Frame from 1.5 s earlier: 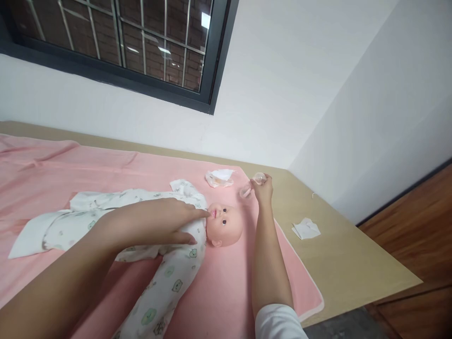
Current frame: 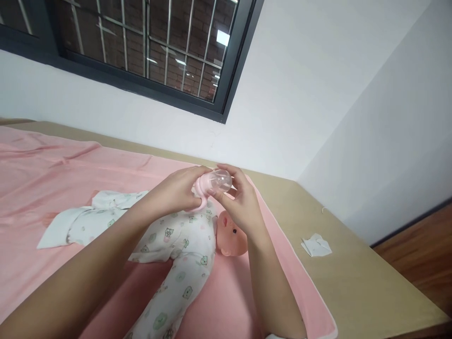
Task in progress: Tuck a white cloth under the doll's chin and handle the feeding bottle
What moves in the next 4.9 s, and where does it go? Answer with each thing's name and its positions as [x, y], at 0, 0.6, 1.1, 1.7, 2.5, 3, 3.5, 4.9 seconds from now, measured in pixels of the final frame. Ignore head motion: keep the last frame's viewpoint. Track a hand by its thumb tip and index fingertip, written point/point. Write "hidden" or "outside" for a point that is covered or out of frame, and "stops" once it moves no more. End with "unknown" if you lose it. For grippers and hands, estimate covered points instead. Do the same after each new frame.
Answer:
pink feeding bottle with handles: [202, 186] [200, 189] [199, 192] [197, 192] [172, 167] [172, 165] [163, 173] [163, 178]
clear bottle cap: [222, 180] [222, 186] [220, 190] [219, 191] [254, 201] [255, 202] hidden [253, 208]
left hand: [198, 196]/[214, 177] [198, 196]/[215, 184] [198, 199]/[212, 190] [191, 198]/[210, 192] [176, 174]/[180, 158] [182, 176]/[172, 160] [168, 179]/[160, 166] [180, 165]/[174, 153]
right hand: [208, 189]/[216, 166] [208, 195]/[212, 174] [204, 201]/[207, 179] [205, 202]/[206, 181] [249, 202]/[255, 195] [253, 197]/[257, 198] [253, 196]/[256, 198] [231, 200]/[229, 207]

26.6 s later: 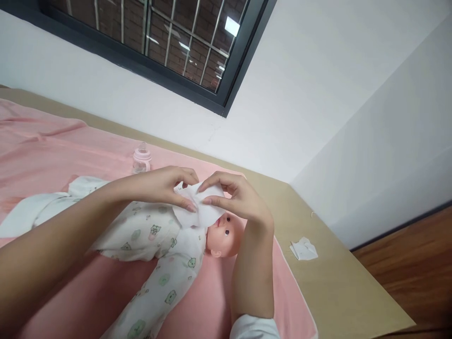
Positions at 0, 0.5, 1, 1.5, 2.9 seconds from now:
white cloth: [198, 206] [197, 195] [193, 186] [205, 223] [209, 225]
left hand: [197, 208]/[199, 198] [202, 193]/[204, 193] [205, 173]/[197, 177] [214, 217]/[204, 216] [205, 216]/[205, 221]
right hand: [202, 200]/[199, 192] [206, 186]/[208, 156] [221, 177]/[225, 151] [232, 187]/[231, 184] [228, 190]/[227, 189]

